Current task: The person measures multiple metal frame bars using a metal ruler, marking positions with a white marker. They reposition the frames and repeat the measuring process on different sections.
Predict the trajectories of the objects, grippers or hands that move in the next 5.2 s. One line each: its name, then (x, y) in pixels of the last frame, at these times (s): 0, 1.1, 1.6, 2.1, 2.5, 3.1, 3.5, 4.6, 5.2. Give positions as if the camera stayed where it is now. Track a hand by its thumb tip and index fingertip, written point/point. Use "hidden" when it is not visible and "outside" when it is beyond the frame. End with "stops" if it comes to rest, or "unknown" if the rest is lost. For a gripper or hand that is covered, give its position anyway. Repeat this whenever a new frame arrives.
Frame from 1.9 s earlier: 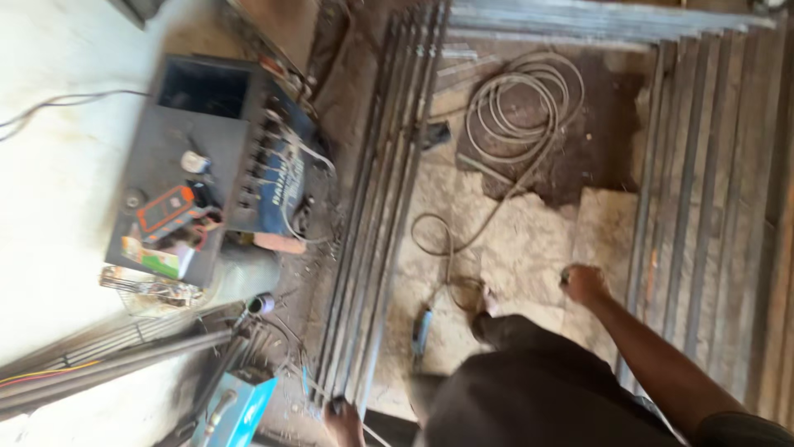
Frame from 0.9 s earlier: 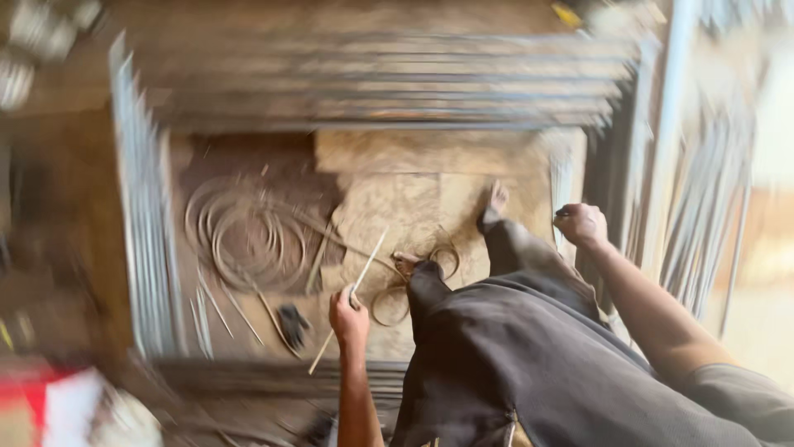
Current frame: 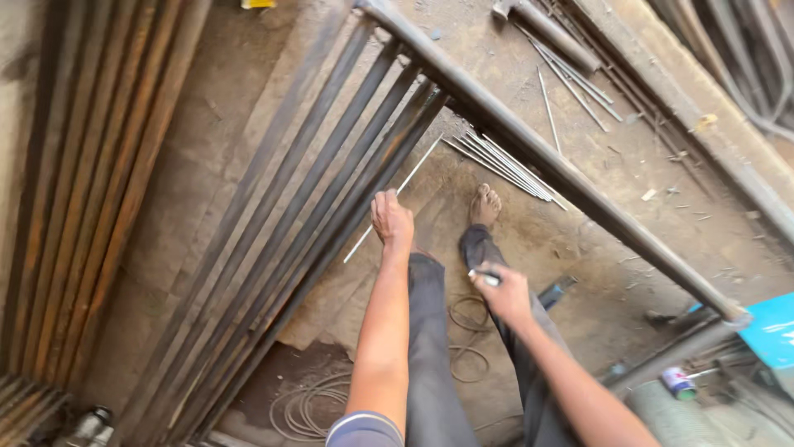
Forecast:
thin metal measuring rod: (393, 199) (380, 171) (382, 170) (421, 157) (421, 150) (426, 145) (441, 170) (367, 154) (360, 161)
white marker pen: (486, 277) (465, 282) (463, 277) (389, 216) (379, 209) (415, 230) (437, 243) (486, 240) (488, 238)
left hand: (401, 200)/(396, 184) (386, 175)/(383, 152) (402, 179)/(392, 154) (421, 137)/(419, 132) (432, 124)/(426, 115) (431, 136)/(430, 123) (426, 155)/(417, 139) (368, 169)/(365, 152) (361, 176)/(358, 154)
right hand: (470, 272)/(475, 264) (456, 280)/(455, 276) (451, 273)/(453, 268) (379, 224)/(375, 214) (374, 212)/(366, 204) (395, 234)/(395, 226) (427, 245)/(422, 234) (479, 241)/(477, 232) (482, 235)/(481, 227)

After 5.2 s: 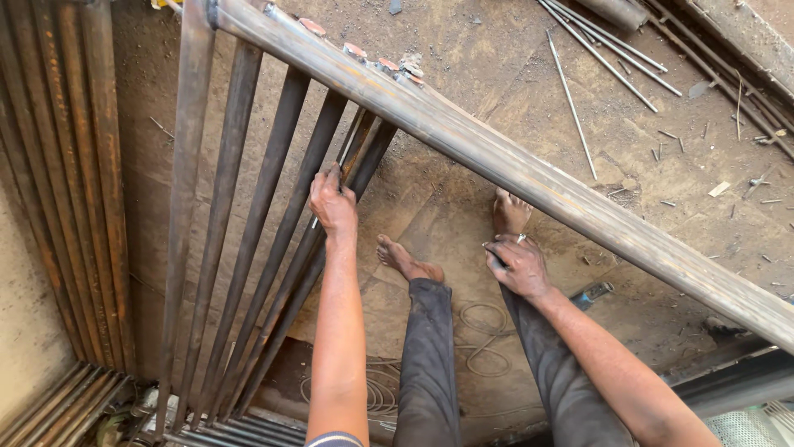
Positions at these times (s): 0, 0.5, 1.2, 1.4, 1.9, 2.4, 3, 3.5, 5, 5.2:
thin metal measuring rod: (337, 168) (361, 149) (398, 118) (397, 119) (393, 127) (330, 153) (313, 153) (308, 156) (376, 112) (365, 124)
white marker pen: (495, 257) (406, 244) (341, 216) (343, 216) (397, 240) (453, 265) (468, 256) (478, 251) (342, 216) (366, 226)
left hand: (341, 185)/(334, 160) (360, 162)/(366, 153) (411, 119)/(404, 103) (409, 126)/(401, 105) (394, 139)/(388, 122) (332, 166)/(331, 157) (312, 176)/(308, 155) (307, 170)/(305, 151) (374, 117)/(373, 105) (363, 130)/(359, 114)
right hand: (487, 253)/(486, 244) (401, 246)/(397, 236) (338, 216)/(330, 211) (339, 216)/(329, 208) (390, 244)/(381, 230) (447, 261)/(442, 254) (463, 258)/(459, 246) (472, 253)/(471, 242) (344, 221)/(331, 210) (376, 242)/(364, 232)

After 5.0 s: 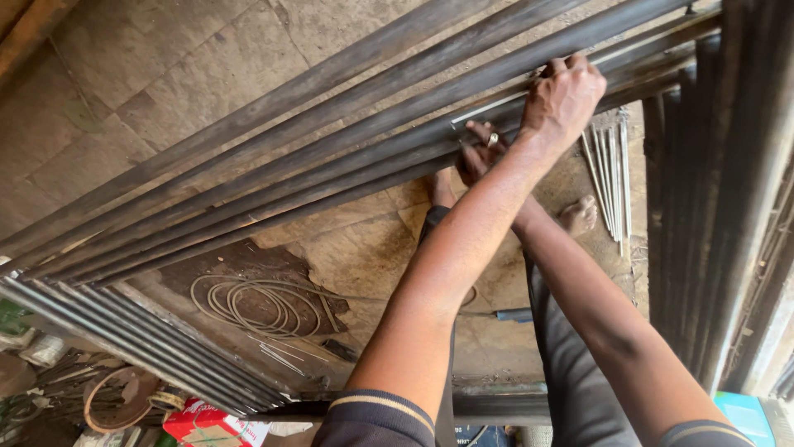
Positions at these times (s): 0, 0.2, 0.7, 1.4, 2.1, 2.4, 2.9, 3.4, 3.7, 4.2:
thin metal measuring rod: (573, 70) (555, 74) (523, 30) (495, 20) (555, 34) (567, 31) (543, 37) outside outside outside
white marker pen: (464, 149) (481, 174) (522, 232) (536, 217) (439, 114) (438, 104) (479, 162) (516, 215) (536, 216) (539, 209)
left hand: (568, 72)/(575, 60) (547, 78)/(557, 59) (505, 55)/(517, 41) (473, 45)/(488, 28) (546, 34)/(556, 14) (571, 26)/(576, 12) (528, 43)/(537, 23) (472, 29)/(485, 9) (468, 7)/outside (458, 3)/outside
right hand: (459, 154)/(459, 136) (481, 195)/(481, 180) (518, 228)/(521, 218) (529, 216)/(536, 200) (437, 116)/(434, 97) (435, 105)/(435, 89) (458, 183)/(457, 172) (509, 212)/(514, 200) (529, 216)/(536, 202) (532, 207)/(540, 193)

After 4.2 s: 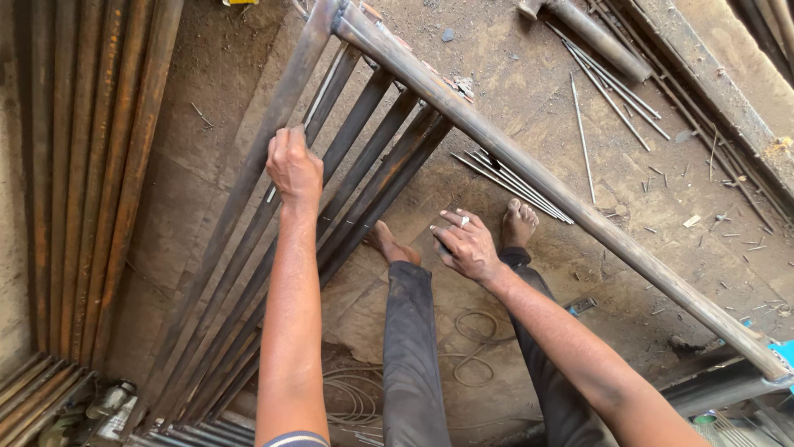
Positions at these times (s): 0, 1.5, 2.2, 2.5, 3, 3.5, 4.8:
thin metal measuring rod: (306, 123) (358, 108) (309, 104) (307, 104) (316, 100) (317, 105) (273, 421)
white marker pen: (442, 241) (320, 213) (385, 243) (391, 239) (353, 233) (271, 204) (554, 321)
left hand: (301, 144)/(301, 127) (370, 95)/(355, 90) (313, 104)/(310, 96) (309, 105)/(309, 106) (322, 99)/(315, 98) (320, 85)/(317, 75) (294, 437)/(290, 427)
right hand: (437, 242)/(434, 229) (314, 211)/(306, 203) (379, 240)/(371, 232) (384, 237)/(378, 227) (345, 231)/(335, 218) (257, 198)/(248, 190) (542, 335)/(544, 320)

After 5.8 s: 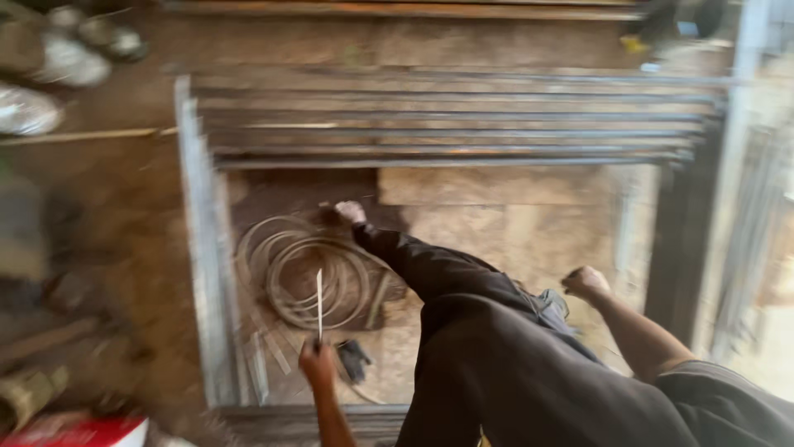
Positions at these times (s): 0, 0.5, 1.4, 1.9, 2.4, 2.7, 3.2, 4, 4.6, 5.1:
thin metal measuring rod: (319, 325) (247, 238) (285, 181) (281, 170) (288, 171) (270, 170) (266, 171) (288, 162) (285, 153) (285, 154)
white marker pen: (481, 214) (366, 187) (379, 290) (379, 286) (351, 248) (324, 194) (315, 176) (322, 230) (336, 236) (337, 232)
left hand: (323, 332)/(321, 330) (239, 254)/(235, 245) (285, 190)/(289, 176) (282, 176)/(275, 173) (287, 174)/(284, 172) (275, 164)/(276, 168) (271, 163)/(270, 158) (304, 162)/(300, 156) (288, 153)/(285, 150) (287, 156)/(285, 151)
right hand: (553, 278)/(557, 282) (352, 187)/(356, 187) (374, 286)/(378, 287) (375, 282)/(377, 283) (343, 247)/(349, 250) (314, 190)/(322, 188) (312, 168)/(313, 165) (318, 224)/(320, 222) (331, 231)/(332, 229) (331, 225)/(332, 226)

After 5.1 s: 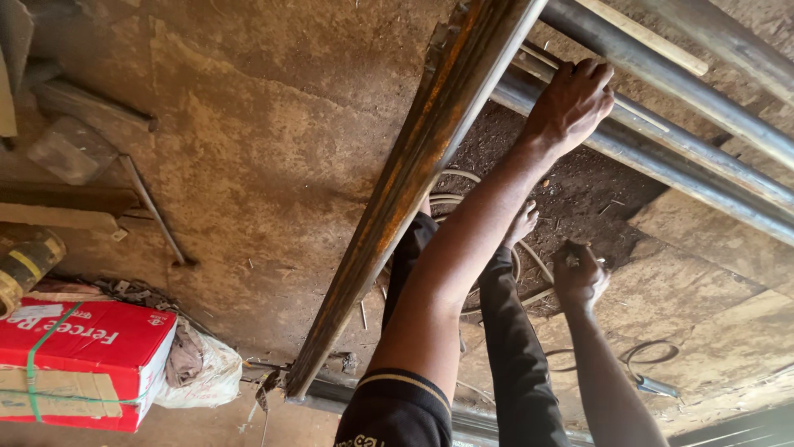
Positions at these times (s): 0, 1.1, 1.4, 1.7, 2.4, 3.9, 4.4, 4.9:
thin metal measuring rod: (593, 89) (559, 81) (557, 80) (568, 79) (627, 47) (604, 39) (615, 41) (706, 19)
white marker pen: (572, 258) (649, 152) (650, 146) (662, 180) (617, 235) (706, 121) (699, 160) (638, 225)
left hand: (594, 99)/(595, 83) (586, 76)/(586, 65) (587, 72)/(586, 61) (637, 99)/(626, 106) (647, 46)/(643, 27) (638, 28)/(635, 11) (688, 56)/(679, 52) outside
right hand: (565, 238)/(564, 238) (655, 134)/(655, 130) (653, 129)/(645, 129) (666, 161)/(658, 167) (620, 223)/(620, 215) (712, 102)/(715, 94) (707, 133)/(708, 128) (643, 206)/(648, 198)

